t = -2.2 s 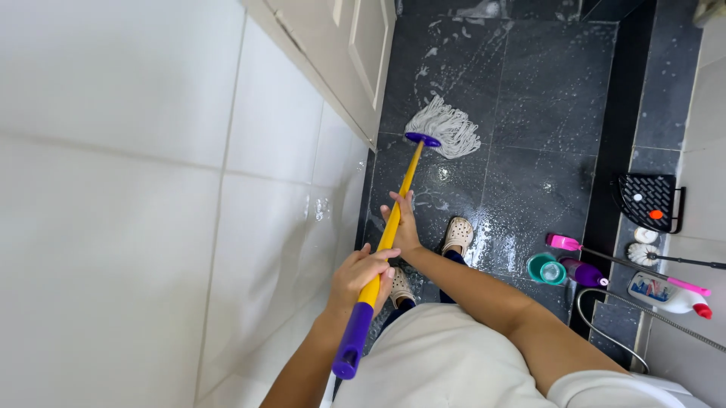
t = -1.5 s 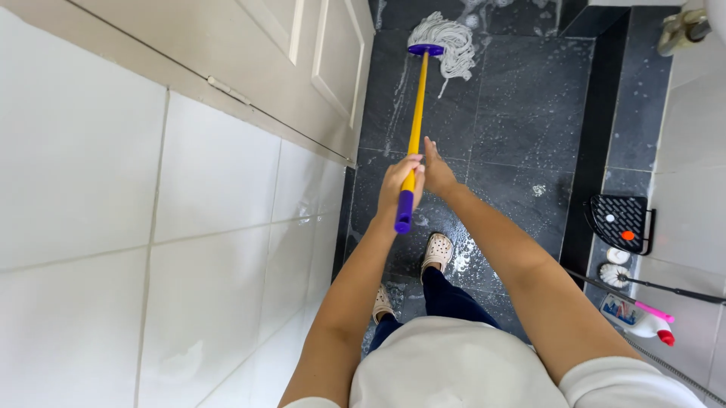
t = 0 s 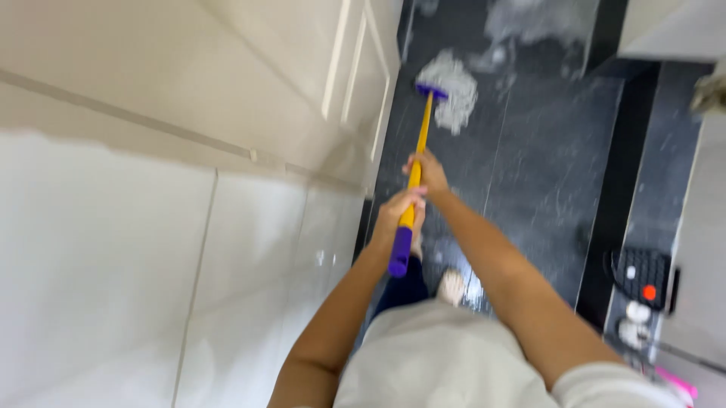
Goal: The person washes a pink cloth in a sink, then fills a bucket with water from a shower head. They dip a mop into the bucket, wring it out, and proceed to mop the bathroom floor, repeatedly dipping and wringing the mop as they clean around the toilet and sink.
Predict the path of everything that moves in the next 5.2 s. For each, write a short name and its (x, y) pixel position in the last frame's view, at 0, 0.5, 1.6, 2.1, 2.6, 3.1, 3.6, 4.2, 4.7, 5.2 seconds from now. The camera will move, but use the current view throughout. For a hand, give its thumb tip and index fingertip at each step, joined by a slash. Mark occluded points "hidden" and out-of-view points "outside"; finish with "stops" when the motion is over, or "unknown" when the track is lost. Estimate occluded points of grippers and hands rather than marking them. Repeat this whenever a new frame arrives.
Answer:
string mop with yellow and purple handle: (423, 138) (409, 111) (455, 76) outside outside outside outside outside outside outside
left hand: (419, 202)/(418, 199) (410, 156)/(408, 151) (516, 121)/(494, 126) outside outside outside outside outside outside outside
right hand: (405, 170)/(408, 160) (411, 142)/(407, 136) (465, 112)/(468, 94) (503, 9)/(490, 6) outside outside outside outside outside outside

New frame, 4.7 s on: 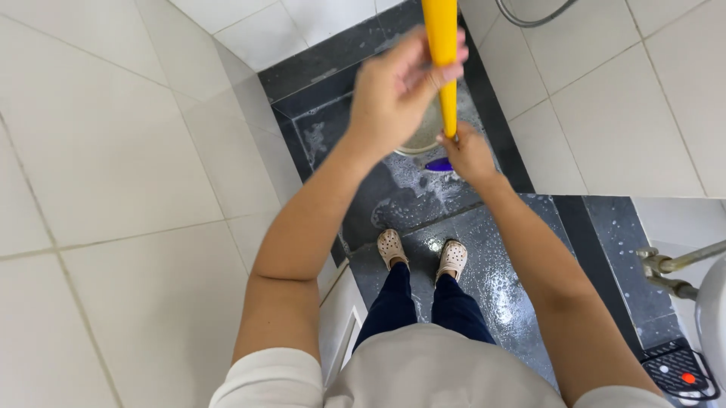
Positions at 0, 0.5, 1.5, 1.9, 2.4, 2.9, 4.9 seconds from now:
string mop with yellow and purple handle: (449, 111) (408, 56) (438, 40) (429, 49) (458, 24) (419, 74) (398, 107)
left hand: (455, 71)/(457, 38) outside (448, 44)/(436, 33) outside (477, 15)/(467, 11) (428, 89)/(421, 82) (395, 42)/(382, 39)
right hand: (438, 137)/(446, 132) (401, 72)/(408, 63) (435, 99)/(434, 83) (429, 26)/(430, 13) (449, 59)/(448, 53) (442, 113)/(432, 97) (410, 124)/(409, 96)

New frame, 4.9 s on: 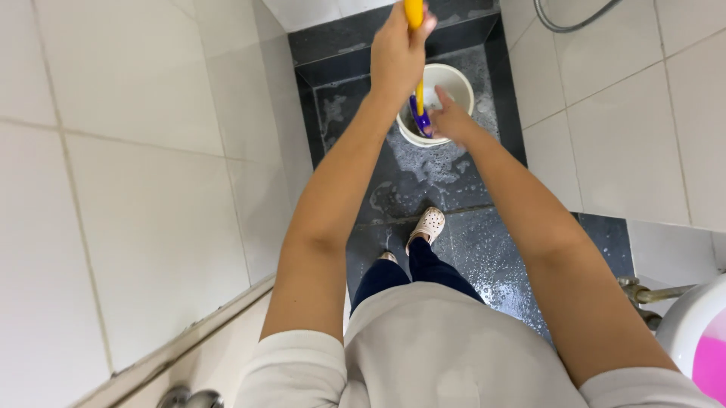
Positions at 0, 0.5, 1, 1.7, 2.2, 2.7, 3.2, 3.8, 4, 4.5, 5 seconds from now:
string mop with yellow and purple handle: (420, 85) (383, 121) (352, 152) (358, 248) (328, 242) (319, 208) (336, 241) (398, 244) (416, 220) (454, 207) (524, 225)

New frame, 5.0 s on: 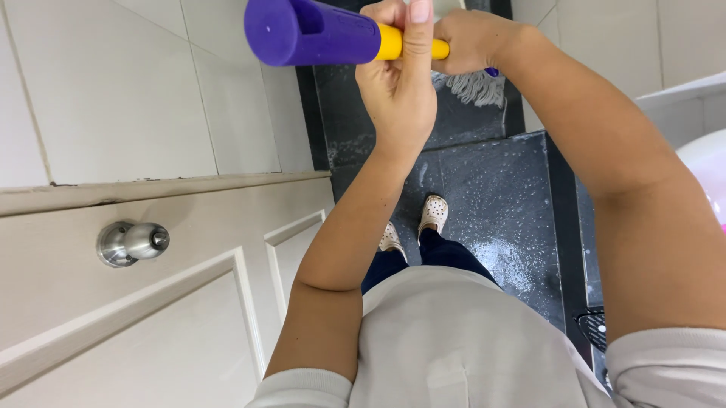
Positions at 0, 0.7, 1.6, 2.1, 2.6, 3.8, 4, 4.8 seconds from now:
string mop with yellow and purple handle: (438, 50) (416, 161) (461, 119) (440, 165) (446, 205) (404, 137) (360, 124) (313, 24)
left hand: (423, 20)/(424, 33) (420, 209)/(415, 208) (478, 166)/(474, 166) (436, 214)/(430, 204) (451, 279)/(454, 267) (365, 169)/(371, 170) (321, 117)/(328, 119) (306, 10)/(300, 6)
right hand: (429, 67)/(435, 58) (428, 151)/(411, 150) (442, 121)/(446, 132) (427, 153)/(429, 158) (437, 175)/(442, 188) (412, 129)/(413, 119) (383, 130)/(383, 104) (326, 60)/(323, 42)

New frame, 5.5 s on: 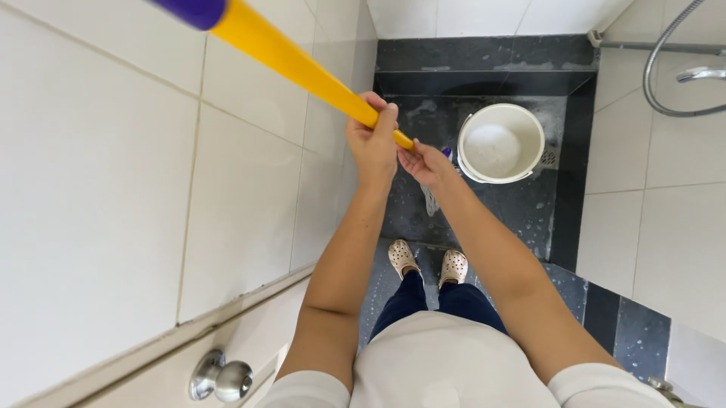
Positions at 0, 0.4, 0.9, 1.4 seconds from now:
string mop with yellow and purple handle: (397, 136) (402, 115) (400, 98) (445, 111)
left hand: (395, 107)/(384, 104) (400, 123)/(381, 121) (387, 131)/(381, 118) (436, 141)/(444, 138)
right hand: (418, 139)/(405, 141) (431, 99)/(419, 97) (434, 79)/(421, 75) (462, 102)/(441, 102)

